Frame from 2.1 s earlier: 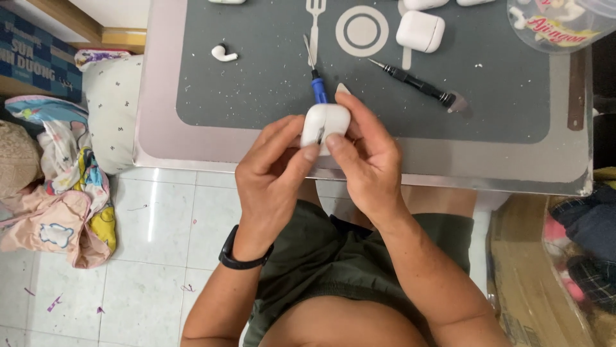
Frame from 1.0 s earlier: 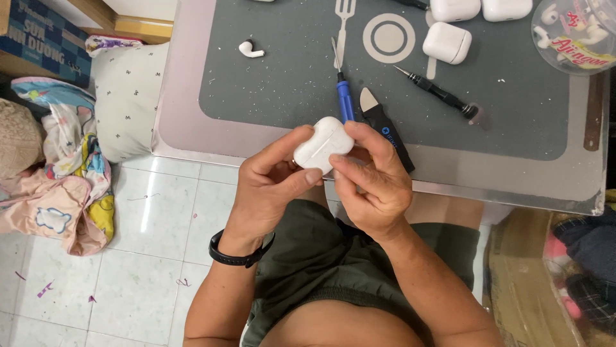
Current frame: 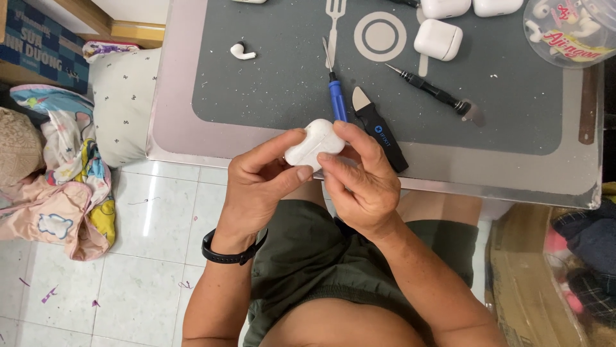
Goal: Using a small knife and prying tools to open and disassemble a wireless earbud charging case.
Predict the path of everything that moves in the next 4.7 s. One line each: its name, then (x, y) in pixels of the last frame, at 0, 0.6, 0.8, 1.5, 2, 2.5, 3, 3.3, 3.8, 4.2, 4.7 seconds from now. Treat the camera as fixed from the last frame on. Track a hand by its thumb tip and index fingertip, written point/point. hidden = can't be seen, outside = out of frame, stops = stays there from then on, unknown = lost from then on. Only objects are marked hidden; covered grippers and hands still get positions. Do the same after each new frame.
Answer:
white earbud charging case body: (320, 151) (324, 150) (323, 149) (322, 150) (320, 151) (328, 142) (337, 144) (317, 166) (329, 181) (314, 145) (322, 152)
white charging case lid: (308, 141) (313, 134) (313, 131) (310, 137) (306, 137) (297, 133) (295, 118) stops
white inner earbud tray: hidden hidden hidden hidden hidden (324, 133) (333, 141) (313, 164) (317, 158) (320, 155) (324, 150)
left hand: (310, 174)/(299, 131) (293, 149)/(302, 120) (291, 148)/(302, 119) (295, 154)/(302, 125) (301, 159)/(299, 127) (256, 99)/(265, 82) (309, 148)/(306, 113) (338, 186)/(326, 130) (349, 191)/(333, 158) (319, 154)/(305, 118) (324, 159)/(322, 139)
right hand: (326, 160)/(317, 155) (330, 158)/(333, 146) (330, 157)/(335, 144) (326, 157)/(338, 126) (324, 159)/(336, 123) (340, 150)/(355, 107) (355, 149)/(359, 115) (328, 178)/(324, 131) (353, 189)/(347, 139) (400, 213)/(394, 194) (380, 145)/(399, 108)

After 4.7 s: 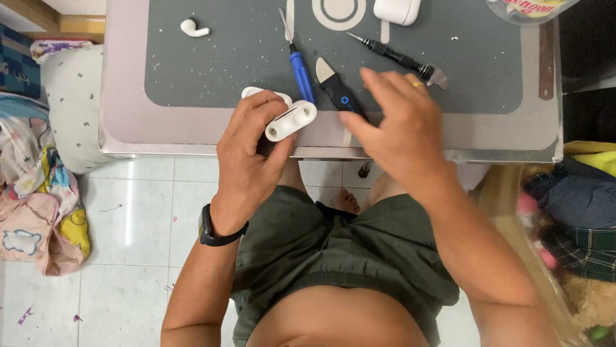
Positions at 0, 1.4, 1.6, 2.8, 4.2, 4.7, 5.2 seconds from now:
white earbud charging case body: (290, 122) (269, 150) (268, 154) (275, 153) (281, 152) (289, 170) (284, 155)
white inner earbud tray: (292, 120) (269, 149) (268, 153) (275, 152) (281, 152) (288, 171) (284, 154)
black iFixit prying knife: (340, 94) (311, 189) (312, 182) (324, 196) (326, 209) (339, 211) (325, 207)
left hand: (294, 131)/(288, 108) (250, 103)/(284, 125) (259, 111)/(286, 130) (277, 114)/(295, 136) (289, 111)/(310, 133) (323, 140)/(324, 157) (289, 112)/(319, 133)
right hand: (350, 113)/(365, 70) (312, 189)/(296, 181) (314, 184)/(304, 189) (311, 169)/(306, 201) (313, 190)/(317, 218) (327, 199)/(317, 218) (316, 192)/(310, 209)

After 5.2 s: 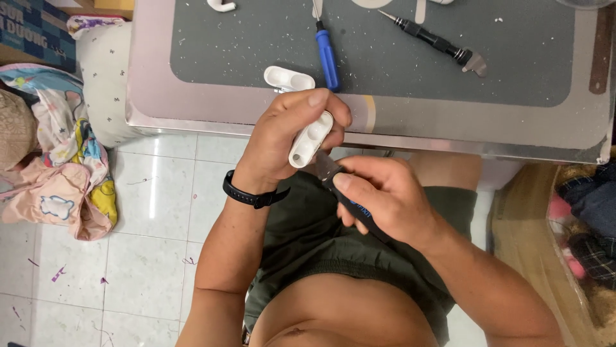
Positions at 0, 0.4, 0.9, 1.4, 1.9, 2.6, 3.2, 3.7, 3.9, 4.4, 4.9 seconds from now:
white earbud charging case body: (311, 140) (309, 141) (309, 136) (312, 88) (335, 70) (325, 86) (273, 99) (292, 104) (312, 115) (349, 109) (415, 77)
white inner earbud tray: (311, 139) (309, 141) (324, 133) (348, 75) (358, 59) (357, 71) (348, 88) (346, 104) stops
black iFixit prying knife: (349, 196) (357, 179) (356, 150) (376, 100) (385, 70) (417, 74) stops
left hand: (319, 95)/(348, 119) (313, 98)/(341, 113) (314, 86)/(338, 109) (303, 38)/(322, 55) (357, 78)/(364, 37) (346, 49)/(347, 36) (242, 61)/(277, 66) (257, 84)/(286, 76) (277, 97)/(308, 81) (277, 89)/(288, 73) (324, 112)/(334, 91)
right hand: (342, 179)/(334, 197) (358, 161)/(342, 179) (356, 146)/(345, 160) (378, 81)/(372, 69) (387, 65)/(378, 52) (371, 86)/(381, 55) (356, 100)/(364, 76) (353, 132)/(363, 84) (323, 145)/(336, 104) (354, 124)/(369, 93) (406, 101)/(431, 69)

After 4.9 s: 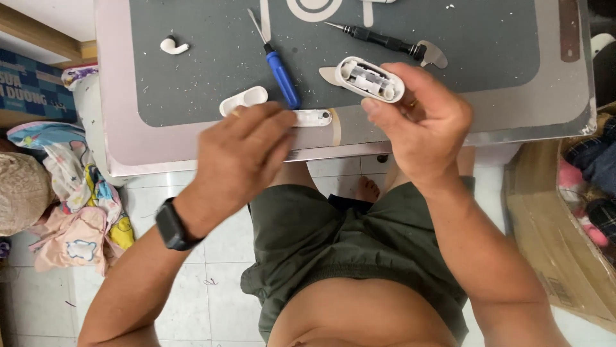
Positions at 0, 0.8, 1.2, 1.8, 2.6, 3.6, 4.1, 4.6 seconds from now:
white earbud charging case body: (370, 80) (360, 96) (333, 116) (331, 115) (330, 107) (327, 110) (326, 109) (322, 114)
white inner earbud tray: (309, 118) (321, 116) (317, 123) (312, 135) hidden (301, 133) (305, 136) (298, 140)
left hand: (287, 131)/(289, 111) (314, 120)/(315, 111) (308, 132)/(315, 118) (306, 132)/(311, 122) (307, 130)/(311, 117) (283, 144)/(287, 136) (287, 148)/(287, 151) (291, 156)/(287, 136)
right hand: (366, 104)/(382, 69) (361, 119)/(370, 84) (345, 127)/(343, 103) (343, 126)/(341, 104) (346, 118)/(341, 99) (342, 122)/(339, 101) (339, 122)/(337, 101) (334, 126)/(335, 103)

